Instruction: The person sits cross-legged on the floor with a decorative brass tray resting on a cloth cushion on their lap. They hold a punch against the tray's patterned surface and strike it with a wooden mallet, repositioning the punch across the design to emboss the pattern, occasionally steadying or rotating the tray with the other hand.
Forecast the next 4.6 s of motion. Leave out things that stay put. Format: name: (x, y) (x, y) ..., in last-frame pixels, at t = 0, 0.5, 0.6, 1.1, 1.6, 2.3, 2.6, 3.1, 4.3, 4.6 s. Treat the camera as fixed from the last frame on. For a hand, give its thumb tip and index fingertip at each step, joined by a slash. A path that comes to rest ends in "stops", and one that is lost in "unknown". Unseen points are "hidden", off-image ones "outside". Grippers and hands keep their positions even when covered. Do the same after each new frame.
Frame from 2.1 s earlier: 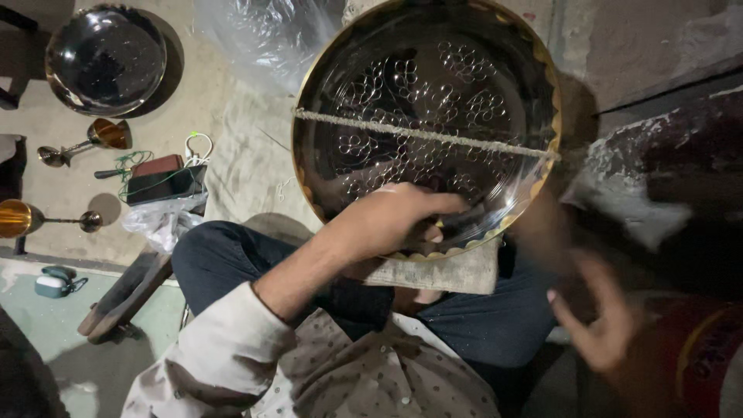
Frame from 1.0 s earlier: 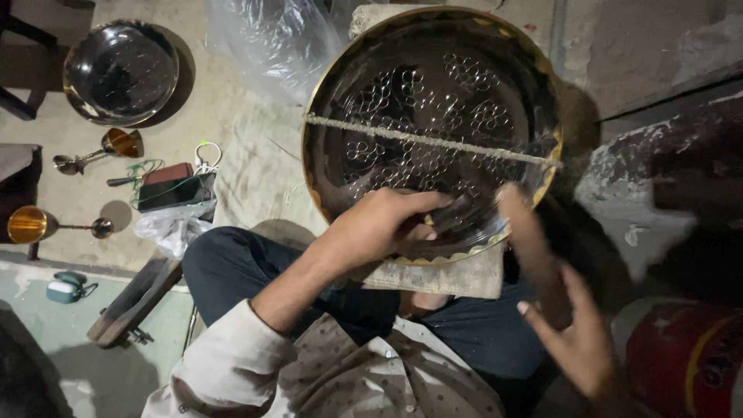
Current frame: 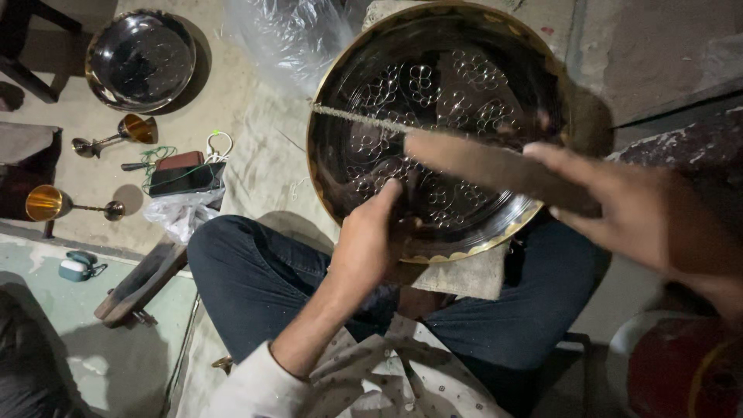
dark metal punch: (403, 196) (404, 199) (403, 199) (415, 197) (456, 215) (420, 189) (289, 169) (316, 91) (354, 205) (413, 197)
wooden stick mallet: (502, 172) (507, 163) (511, 172) (522, 185) (541, 250) (573, 334) (473, 350) (447, 345) (447, 345) (473, 352)
left hand: (413, 219)/(402, 188) (419, 220)/(401, 198) (421, 221)/(401, 198) (424, 223)/(420, 195) (437, 238)/(457, 212) (410, 221)/(427, 181) (308, 189)/(306, 160) (321, 110)/(321, 78) (364, 219)/(364, 186) (429, 231)/(427, 184)
right hand: (546, 217)/(528, 148) (566, 213)/(546, 147) (563, 211)/(547, 144) (559, 225)/(564, 164) (555, 297)/(584, 246) (521, 382)/(563, 350) (505, 368)/(523, 329) (513, 204)/(589, 166) (480, 385)/(484, 351) (507, 388)/(510, 364)

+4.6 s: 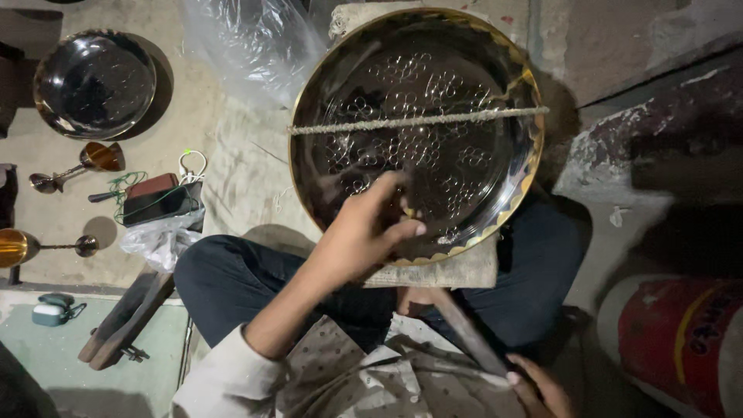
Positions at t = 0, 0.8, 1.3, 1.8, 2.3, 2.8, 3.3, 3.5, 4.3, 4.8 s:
dark metal punch: (401, 195) (427, 195) (404, 197) (436, 204) (446, 220) (458, 240) (449, 224) (450, 224) (392, 194) (373, 200)
wooden stick mallet: (472, 337) (556, 184) (513, 184) (548, 192) (632, 264) (556, 292) (525, 294) (547, 276) (483, 148) (471, 151)
left hand: (420, 226)/(412, 180) (421, 223)/(429, 185) (415, 215)/(405, 186) (425, 228)/(439, 194) (428, 238)/(449, 209) (421, 253)/(465, 232) (422, 242)/(452, 215) (423, 242)/(453, 215) (388, 213)/(384, 198) (398, 217)/(375, 193)
right hand: (508, 367)/(509, 343) (538, 253)/(564, 204) (577, 216)/(559, 160) (563, 254)/(575, 201) (543, 310)/(553, 295) (513, 334)/(555, 303) (509, 338)/(538, 307) (510, 325)/(542, 294) (540, 192)/(518, 132) (548, 186)/(517, 128)

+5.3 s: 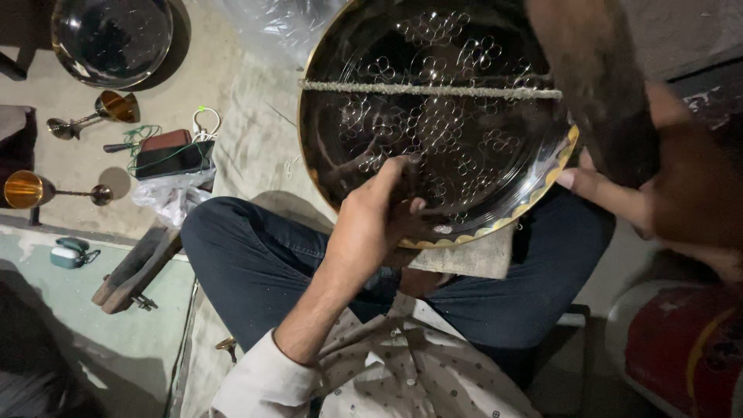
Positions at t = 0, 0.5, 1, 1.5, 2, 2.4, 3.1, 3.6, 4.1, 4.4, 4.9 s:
dark metal punch: (406, 176) (407, 176) (386, 187) (384, 188) (410, 179) (457, 194) (471, 237) (449, 196) (448, 194) (414, 177) (398, 182)
wooden stick mallet: (594, 75) (509, 104) (482, 131) (501, 120) (518, 132) (570, 202) (554, 296) (533, 262) (588, 189) (544, 145) (505, 145)
left hand: (422, 200)/(409, 161) (409, 202)/(406, 169) (410, 204)/(388, 186) (414, 202)/(384, 180) (417, 206)/(411, 173) (429, 214)/(461, 187) (437, 238)/(482, 229) (432, 218)/(445, 184) (423, 220)/(440, 186) (406, 206)/(412, 172) (411, 205)/(398, 170)
right hand: (568, 182)/(584, 123) (557, 179)/(544, 123) (565, 175)/(540, 107) (561, 156)/(542, 108) (568, 178)/(556, 122) (578, 259)/(600, 212) (522, 329)/(554, 304) (516, 308)/(548, 270) (537, 264)/(567, 208) (558, 220)/(563, 155) (557, 197)/(539, 130)

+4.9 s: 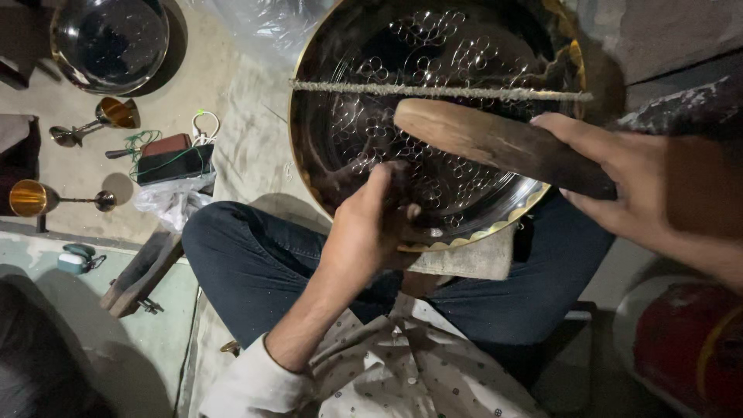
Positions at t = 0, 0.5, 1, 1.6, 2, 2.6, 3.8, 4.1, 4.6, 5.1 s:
dark metal punch: (397, 182) (413, 181) (427, 187) (430, 183) (460, 204) (467, 241) (293, 41) (289, 47) (297, 62) (261, 95)
wooden stick mallet: (504, 144) (549, 110) (654, 126) (537, 182) (597, 223) (530, 297) (450, 331) stops
left hand: (411, 206)/(397, 170) (412, 211)/(415, 170) (428, 213)/(430, 171) (424, 217)/(431, 173) (428, 227)/(466, 192) (434, 253)/(475, 236) (300, 68)/(304, 37) (298, 71)/(300, 36) (304, 81)/(308, 52) (268, 106)/(275, 81)
right hand: (560, 194)/(541, 126) (575, 202)/(558, 145) (598, 228)/(622, 235) (573, 238)/(591, 173) (555, 285)/(582, 237) (512, 333)/(551, 302) (526, 159)/(600, 111) (537, 148)/(607, 96) (567, 129)/(597, 100) (576, 182)/(623, 142)

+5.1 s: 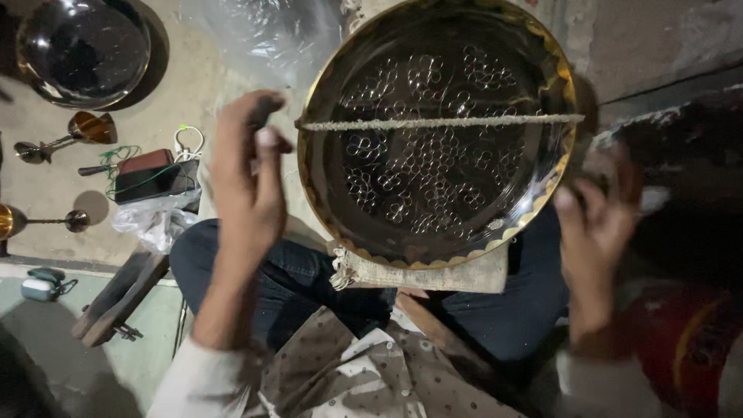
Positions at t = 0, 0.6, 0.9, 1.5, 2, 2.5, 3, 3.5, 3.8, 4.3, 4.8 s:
dark metal punch: (260, 114) (426, 198) (439, 202) (432, 197) (417, 193) (437, 187) (440, 197) (464, 210) (471, 232) (466, 254) (463, 228)
wooden stick mallet: (447, 341) (474, 340) (590, 305) (532, 203) (560, 153) (575, 240) (575, 241) (567, 235) (539, 278) (522, 310) (558, 286)
left hand: (267, 125)/(273, 100) (438, 230)/(435, 181) (439, 227)/(446, 187) (436, 218)/(439, 185) (427, 215)/(415, 182) (437, 218)/(442, 181) (434, 229)/(443, 191) (430, 238)/(458, 204) (431, 259)/(474, 228) (436, 260)/(473, 244) (437, 247)/(467, 219)
right hand: (559, 194)/(599, 157) (509, 373)/(515, 352) (560, 358)/(571, 362) (579, 242)/(601, 183) (580, 218)/(587, 160) (566, 285)/(584, 238) (545, 287)/(568, 260) (552, 286)/(576, 243) (532, 320)/(550, 292) (513, 344)/(549, 320) (515, 326)/(548, 299)

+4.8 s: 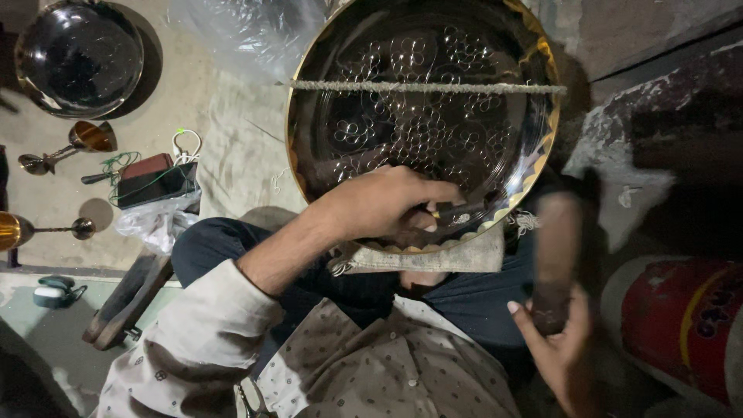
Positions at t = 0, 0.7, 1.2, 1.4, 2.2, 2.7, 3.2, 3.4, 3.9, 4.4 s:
dark metal punch: (459, 211) (419, 184) (390, 183) (405, 183) (390, 187) (384, 192) (383, 196) (390, 193) (453, 193) (470, 228)
wooden stick mallet: (556, 264) (564, 132) (505, 155) (516, 156) (483, 129) (488, 142) (474, 105) (481, 132) (548, 208) (534, 273)
left hand: (434, 232)/(462, 203) (412, 210)/(415, 182) (408, 203)/(388, 179) (422, 209)/(406, 170) (405, 211)/(389, 191) (411, 205)/(384, 190) (414, 207)/(383, 190) (416, 208)/(392, 176) (438, 216)/(454, 180) (437, 239)/(479, 223)
right hand: (519, 310)/(551, 281) (563, 226)/(565, 157) (576, 186)/(542, 126) (580, 187)/(560, 134) (555, 170)/(524, 106) (563, 159)/(526, 103) (536, 163)/(523, 119) (556, 164)/(530, 117) (587, 255)/(593, 201) (536, 312)/(562, 292)

